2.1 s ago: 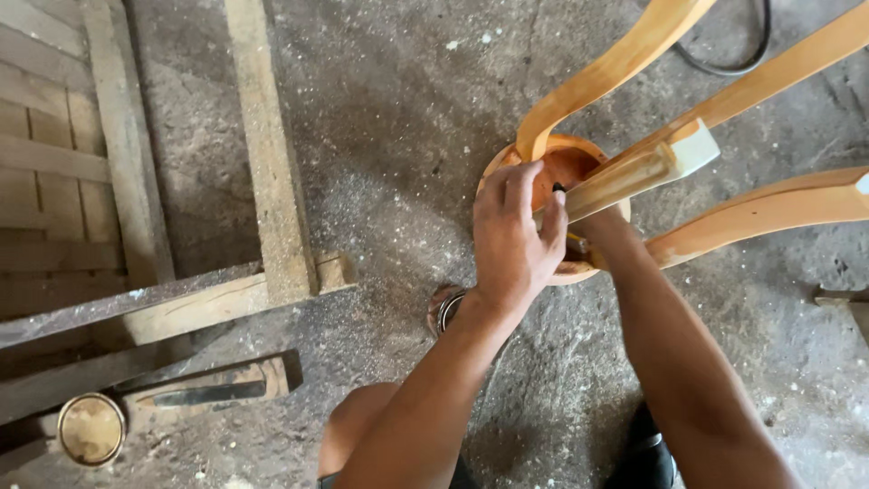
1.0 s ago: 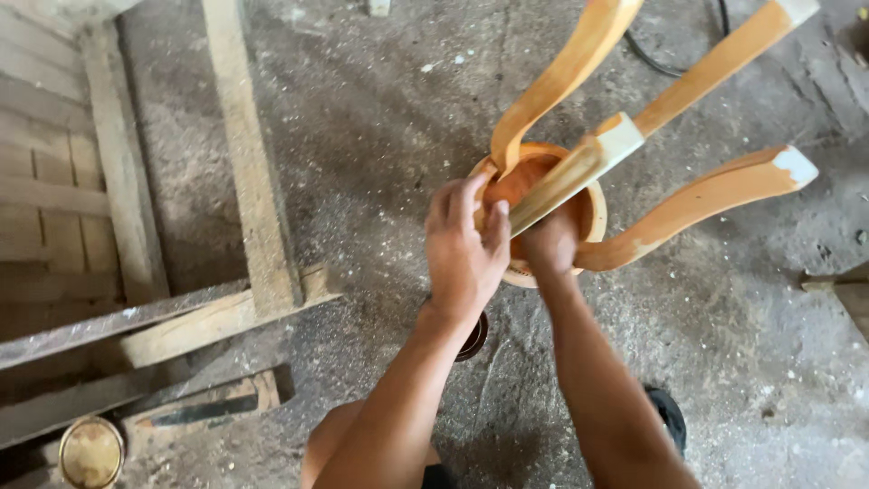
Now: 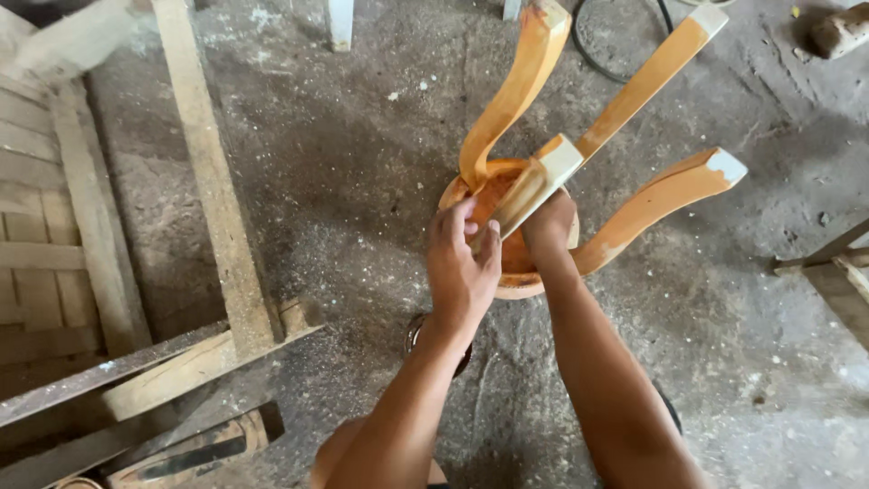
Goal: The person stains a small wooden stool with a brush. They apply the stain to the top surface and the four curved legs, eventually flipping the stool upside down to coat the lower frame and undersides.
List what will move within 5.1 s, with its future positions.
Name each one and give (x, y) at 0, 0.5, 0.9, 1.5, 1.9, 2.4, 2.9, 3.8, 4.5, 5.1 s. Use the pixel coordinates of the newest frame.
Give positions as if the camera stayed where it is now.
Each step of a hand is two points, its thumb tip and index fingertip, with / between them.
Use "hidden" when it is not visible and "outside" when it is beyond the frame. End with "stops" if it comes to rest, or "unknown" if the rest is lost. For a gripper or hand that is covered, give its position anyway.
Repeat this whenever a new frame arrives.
small wooden stool with curved legs: (543, 187) (534, 181) (557, 176) (556, 172) (552, 174) (541, 174) (535, 176) (526, 175) (524, 178) (527, 187)
paintbrush with yellow and black handle: (574, 224) (585, 234) (690, 275) (572, 226) (562, 225) (557, 200) (583, 224) (602, 210) (614, 272) (517, 293)
left hand: (496, 221)/(474, 197) (505, 212)/(479, 185) (494, 225)/(479, 200) (505, 277)/(495, 241) (516, 280)/(511, 243) (516, 286)/(509, 248) (466, 254)/(446, 222) (457, 250)/(434, 219) (461, 240)/(426, 206) (465, 236)/(433, 194)
right hand: (538, 190)/(540, 187) (580, 237)/(585, 235) (673, 281)/(682, 273) (570, 221)/(567, 212) (569, 231)/(561, 224) (558, 207)/(553, 200) (584, 215)/(580, 212) (595, 213)/(594, 210) (614, 269)/(617, 269) (526, 314)/(515, 309)

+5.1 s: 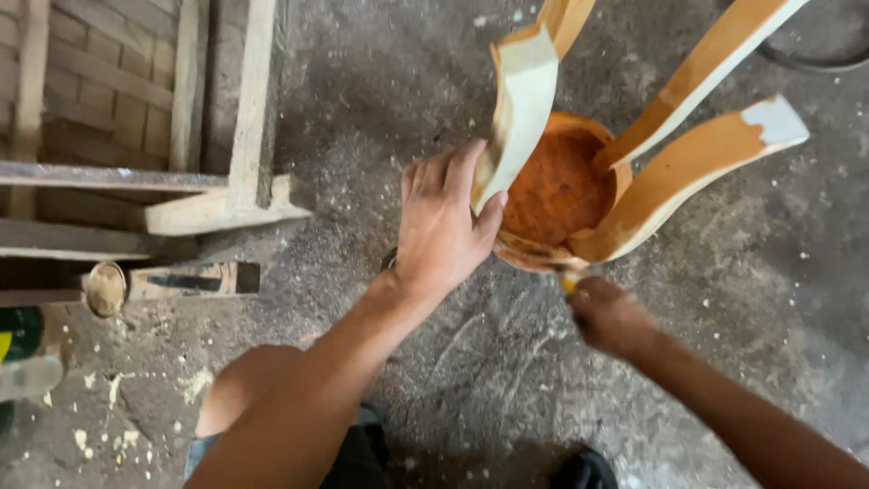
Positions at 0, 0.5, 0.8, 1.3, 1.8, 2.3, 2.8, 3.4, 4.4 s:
small wooden stool with curved legs: (577, 156) (609, 148) (598, 139) (602, 135) (597, 144) (593, 150) (591, 141) outside outside
paintbrush with yellow and black handle: (569, 281) (699, 238) (644, 249) (686, 150) (671, 221) (744, 253) (644, 240) (634, 213) (394, 173)
left hand: (496, 191)/(469, 137) (501, 191)/(485, 139) (496, 192)/(479, 151) (500, 194)/(483, 154) (504, 183)/(478, 143) (506, 176)/(485, 154) (514, 173)/(499, 136) outside (586, 105)/(585, 100)
right hand: (570, 306)/(559, 296) (694, 242)/(695, 243) (642, 254)/(646, 250) (684, 168)/(688, 157) (662, 236)/(667, 235) (720, 247)/(715, 238) (613, 237)/(644, 225) (676, 79)/(687, 107) (495, 140)/(473, 141)

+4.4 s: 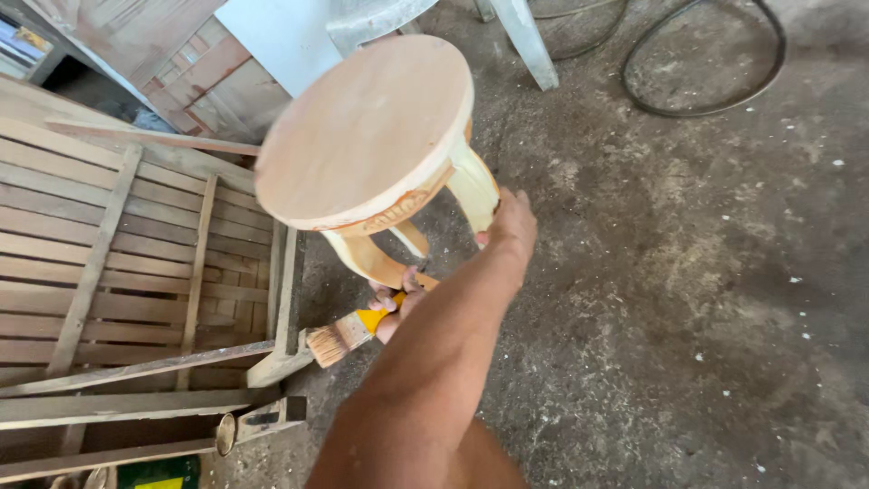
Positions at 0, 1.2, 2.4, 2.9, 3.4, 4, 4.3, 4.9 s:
small wooden stool with curved legs: (387, 170) (392, 174) (445, 175) (421, 172) (395, 169) (359, 161) (357, 159) (364, 161)
paintbrush with yellow and black handle: (361, 323) (392, 321) hidden (434, 367) (447, 377) (434, 214) (423, 201) (430, 222)
left hand: (481, 246)/(485, 240) (374, 257)/(370, 223) (409, 118)/(406, 107) unknown
right hand: (436, 281)/(420, 286) (424, 273)/(408, 293) (395, 397)/(394, 390) (442, 363)/(449, 353) (462, 362)/(462, 360) (445, 233)/(438, 218) (443, 230)/(414, 219) (452, 239)/(430, 233)

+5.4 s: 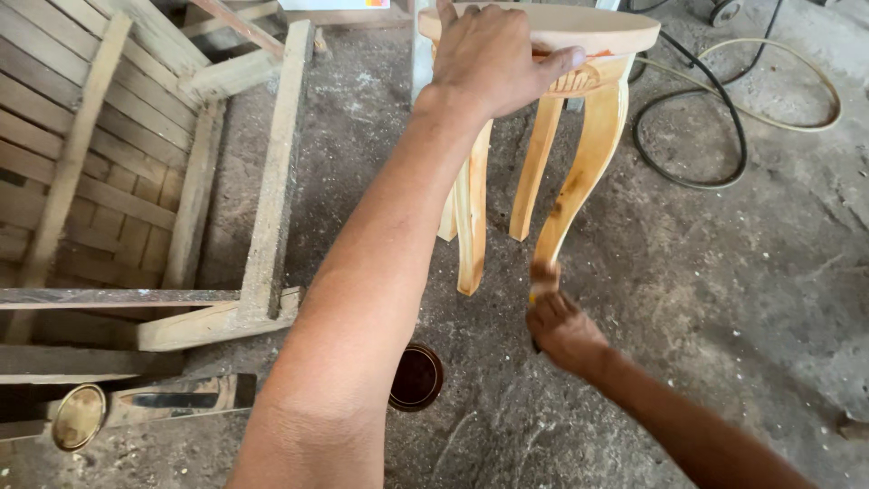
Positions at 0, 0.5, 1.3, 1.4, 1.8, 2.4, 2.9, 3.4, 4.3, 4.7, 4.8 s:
small wooden stool with curved legs: (543, 115) (547, 114) (548, 122) (548, 119) (526, 108) (513, 115) (528, 120) (521, 121) (541, 115) (518, 125) (520, 124)
paintbrush with yellow and black handle: (540, 292) (532, 311) (532, 316) (530, 307) (536, 293) (558, 146) (711, 124) (669, 100) (579, 121) (546, 134) (599, 133)
left hand: (584, 61)/(542, 56) (590, 67)/(549, 58) (573, 54)/(544, 42) (560, 55)/(536, 39) (522, 44)/(496, 31) (485, 56)/(472, 26) (478, 51)/(466, 35) (485, 51)/(475, 45) (577, 25)/(530, 65) (505, 1)/(500, 12) outside/(465, 14)
right hand: (547, 327)/(537, 313) (533, 348)/(528, 332) (532, 355)/(526, 338) (533, 350)/(528, 331) (536, 325)/(530, 316) (563, 186)/(554, 179) (721, 136)/(718, 134) (670, 108)/(668, 108) (559, 154)/(559, 140) (569, 188)/(552, 163) (598, 165)/(595, 148)

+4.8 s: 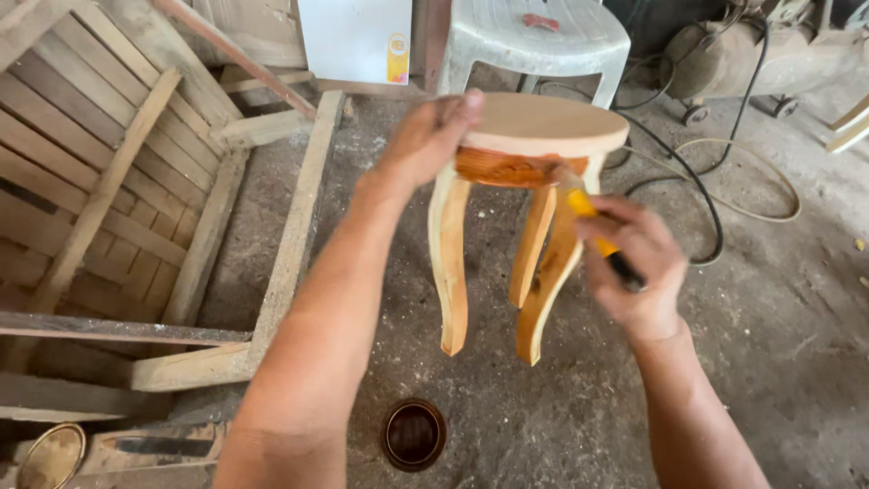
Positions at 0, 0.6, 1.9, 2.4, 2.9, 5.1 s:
small wooden stool with curved legs: (519, 197) (464, 191) (469, 209) (468, 200) (476, 192) hidden
paintbrush with yellow and black handle: (585, 209) (584, 180) (494, 283) (489, 315) (393, 318) (489, 394)
left hand: (474, 100)/(474, 107) (493, 106)/(474, 134) (518, 99)/(477, 124) (521, 112)/(467, 131) (535, 121)/(477, 131) unknown
right hand: (586, 235)/(582, 221) (583, 222)/(576, 206) (505, 299)/(501, 292) (494, 357)/(491, 348) (415, 337)/(393, 329) (508, 435)/(497, 420)

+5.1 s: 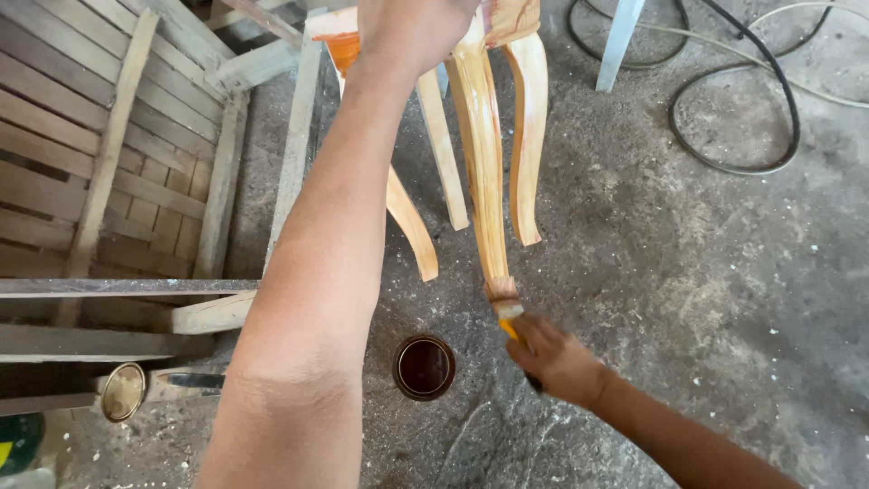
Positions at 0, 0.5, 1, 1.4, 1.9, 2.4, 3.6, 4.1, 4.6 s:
small wooden stool with curved legs: hidden hidden (474, 109) (444, 105) (454, 106) (443, 108) (452, 109) (444, 116) (454, 102)
paintbrush with yellow and black handle: (509, 321) (514, 328) (428, 367) (505, 342) (649, 123) (506, 106) (587, 146) (524, 247) (514, 269)
right hand: (529, 360)/(517, 346) (514, 354)/(514, 340) (424, 370)/(423, 357) (516, 328)/(516, 325) (685, 127)/(687, 119) (537, 112)/(542, 105) (582, 158)/(587, 148) (544, 262)/(525, 261) (530, 308)/(511, 295)

